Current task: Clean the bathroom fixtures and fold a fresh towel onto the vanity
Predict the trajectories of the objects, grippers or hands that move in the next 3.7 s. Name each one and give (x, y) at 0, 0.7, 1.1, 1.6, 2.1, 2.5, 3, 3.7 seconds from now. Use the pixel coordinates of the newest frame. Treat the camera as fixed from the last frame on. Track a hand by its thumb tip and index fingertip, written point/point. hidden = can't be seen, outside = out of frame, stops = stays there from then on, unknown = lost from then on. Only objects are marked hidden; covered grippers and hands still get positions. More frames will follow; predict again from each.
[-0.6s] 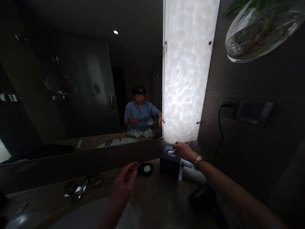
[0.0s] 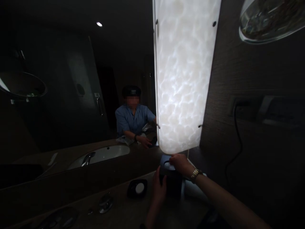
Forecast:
white paper tissue: (169, 164) (174, 141) (179, 195) outside outside outside outside hidden
left hand: (163, 174)/(159, 166) (173, 146)/(166, 146) (158, 196)/(164, 190) unknown
right hand: (171, 162)/(171, 165) (173, 126)/(174, 129) unknown

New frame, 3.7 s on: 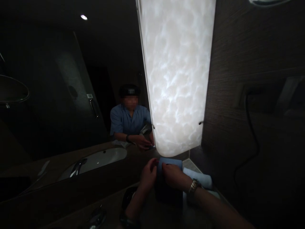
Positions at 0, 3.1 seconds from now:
dark cube tissue box: (169, 183) (178, 187)
left hand: (155, 167)/(157, 160) (162, 178)/(161, 173)
right hand: (167, 174)/(163, 172) (192, 190)/(189, 187)

